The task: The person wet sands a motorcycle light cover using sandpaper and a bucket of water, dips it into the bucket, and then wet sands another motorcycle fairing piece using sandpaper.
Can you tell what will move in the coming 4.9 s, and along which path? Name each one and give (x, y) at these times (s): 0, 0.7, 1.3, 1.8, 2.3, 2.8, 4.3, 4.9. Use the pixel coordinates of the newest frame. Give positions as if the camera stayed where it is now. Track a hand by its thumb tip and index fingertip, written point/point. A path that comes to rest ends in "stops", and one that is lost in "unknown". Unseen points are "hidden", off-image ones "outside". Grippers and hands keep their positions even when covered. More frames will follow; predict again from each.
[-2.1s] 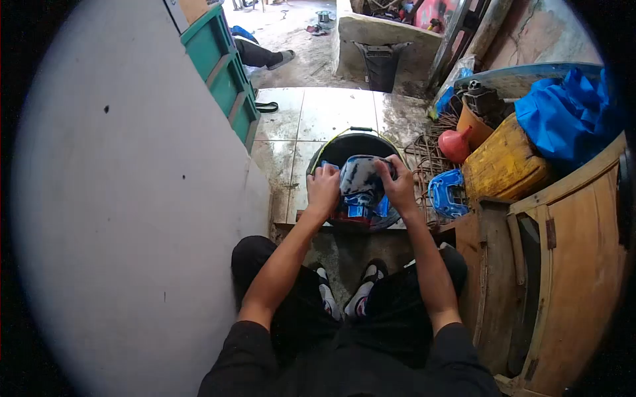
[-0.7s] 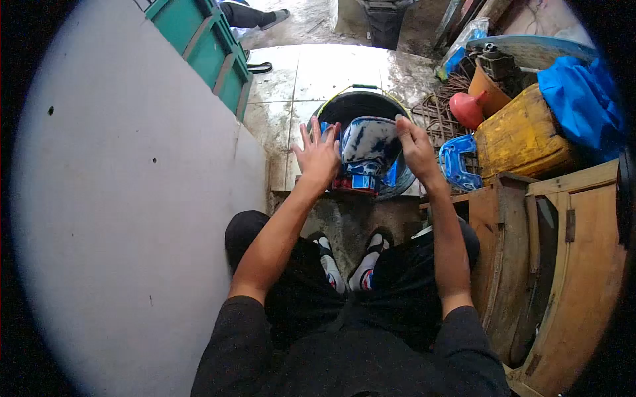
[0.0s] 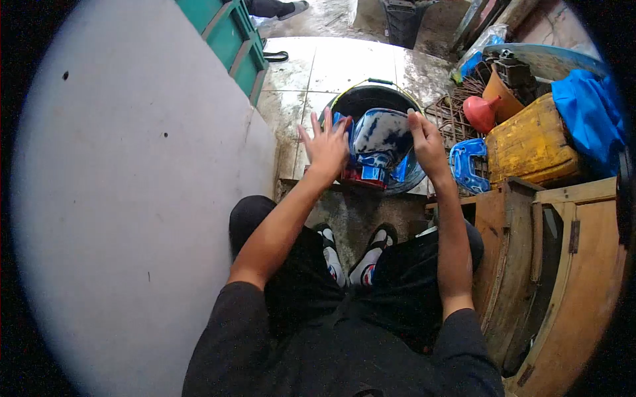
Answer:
left hand: (345, 136)/(342, 118) (342, 142)/(340, 122) (342, 151)/(341, 134) (345, 137)/(344, 120) (348, 141)/(348, 127) (343, 144)/(338, 133) (351, 139)/(347, 124) (352, 133)/(348, 119)

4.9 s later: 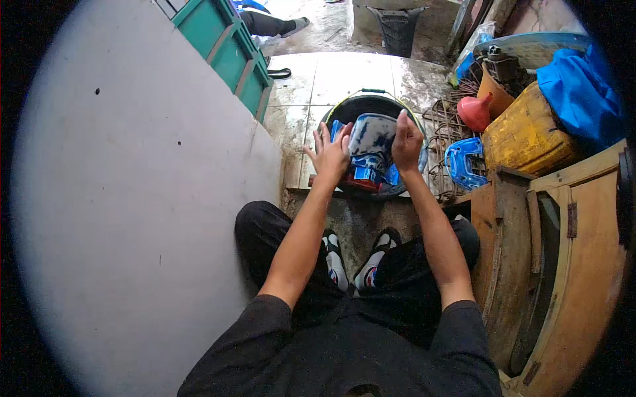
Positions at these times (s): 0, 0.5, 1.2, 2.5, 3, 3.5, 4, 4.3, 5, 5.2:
folded reddish-brown sandpaper: (347, 130) (344, 135) (342, 155) hidden (345, 119) (347, 120) (348, 123) (341, 158) (345, 129) (342, 142)
left hand: (346, 139)/(342, 127) (344, 143)/(339, 130) (342, 164)/(337, 151) unknown

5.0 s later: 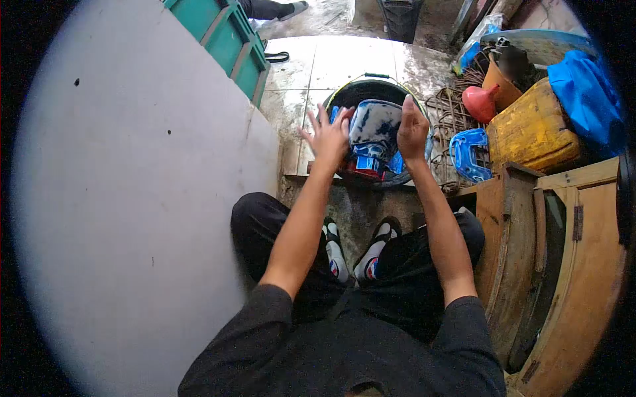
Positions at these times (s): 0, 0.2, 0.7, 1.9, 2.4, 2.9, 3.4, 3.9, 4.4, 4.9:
blue and grey sanded motorcycle fairing piece: (375, 127) (375, 127) (376, 127) (376, 128) (377, 128) (376, 129) (376, 129) (376, 130) (382, 130) (389, 130)
folded reddish-brown sandpaper: (348, 114) (344, 129) (344, 130) (345, 126) (345, 122) (341, 131) (334, 145) (346, 147) stops
left hand: (345, 121)/(342, 109) (345, 139)/(341, 125) (345, 138)/(341, 124) (344, 134)/(340, 121) (344, 130)/(339, 118) (339, 142)/(338, 131) (338, 153)/(335, 140) (348, 154)/(349, 140) (345, 158)/(346, 146) (349, 159)/(350, 149)
right hand: (409, 100)/(402, 115) (408, 100)/(403, 115) (408, 99)/(401, 116) (409, 101)/(404, 119) (411, 101)/(403, 117) (412, 101)/(404, 116) (411, 103)/(401, 110) (411, 105)/(405, 103) (420, 106)/(412, 104) (427, 109)/(428, 101)

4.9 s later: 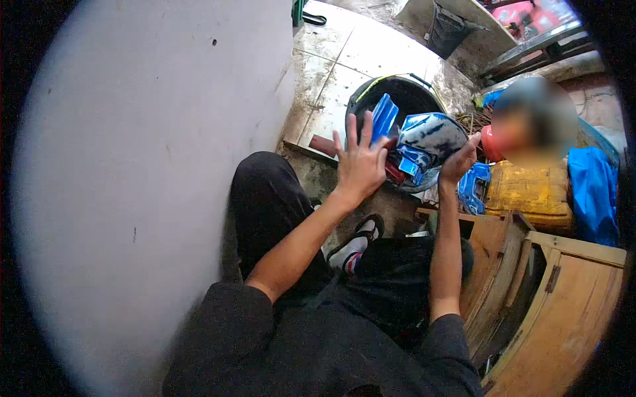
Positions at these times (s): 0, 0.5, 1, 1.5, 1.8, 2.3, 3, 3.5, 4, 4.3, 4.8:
left hand: (386, 155)/(388, 145) (384, 147)/(381, 133) (392, 154)/(394, 141) (384, 148)/(383, 135) (383, 155)/(382, 143) (383, 153)/(381, 137) (391, 152)/(387, 155) (386, 150)/(383, 143) (387, 155)/(380, 150) (388, 150)/(387, 151) (387, 148)/(391, 152)
right hand: (474, 139)/(472, 131) (476, 141)/(471, 131) (476, 141)/(463, 133) (480, 141)/(464, 133) (476, 140)/(470, 129) (479, 140)/(459, 139) (476, 141)/(458, 134) (477, 141)/(455, 136) (474, 139)/(454, 139) stops

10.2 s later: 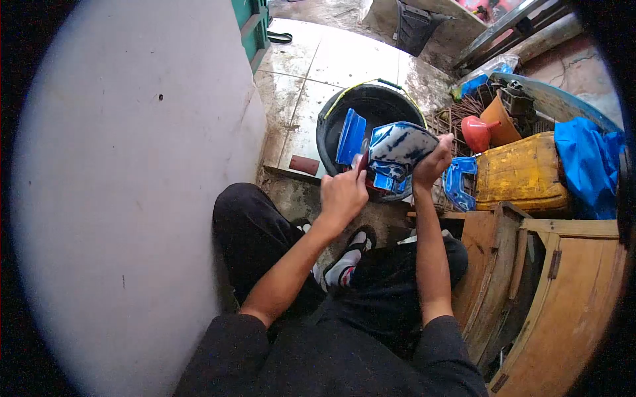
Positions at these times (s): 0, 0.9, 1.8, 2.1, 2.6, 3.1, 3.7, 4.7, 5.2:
blue and grey sanded motorcycle fairing piece: (399, 149) (403, 149) (398, 149) (406, 151) (402, 147) (409, 152) stops
folded reddish-brown sandpaper: (363, 162) (365, 157) (358, 166) (391, 140) (376, 131) (397, 133) (410, 149) (403, 142) (414, 155)
left hand: (367, 171)/(363, 171) (369, 170)/(366, 179) (358, 174)/(354, 181) (397, 160)/(388, 135) (381, 147)/(375, 132) (390, 144)/(386, 115) (397, 165)/(413, 143) (399, 157)/(411, 132) (401, 168)/(419, 147)
right hand: (452, 140)/(433, 140) (455, 142)/(434, 145) (445, 139)/(428, 143) (447, 137)/(429, 143) (443, 128)/(428, 142) (439, 139)/(433, 135) (440, 138)/(432, 136) (449, 141)/(432, 145) (444, 139)/(431, 144)

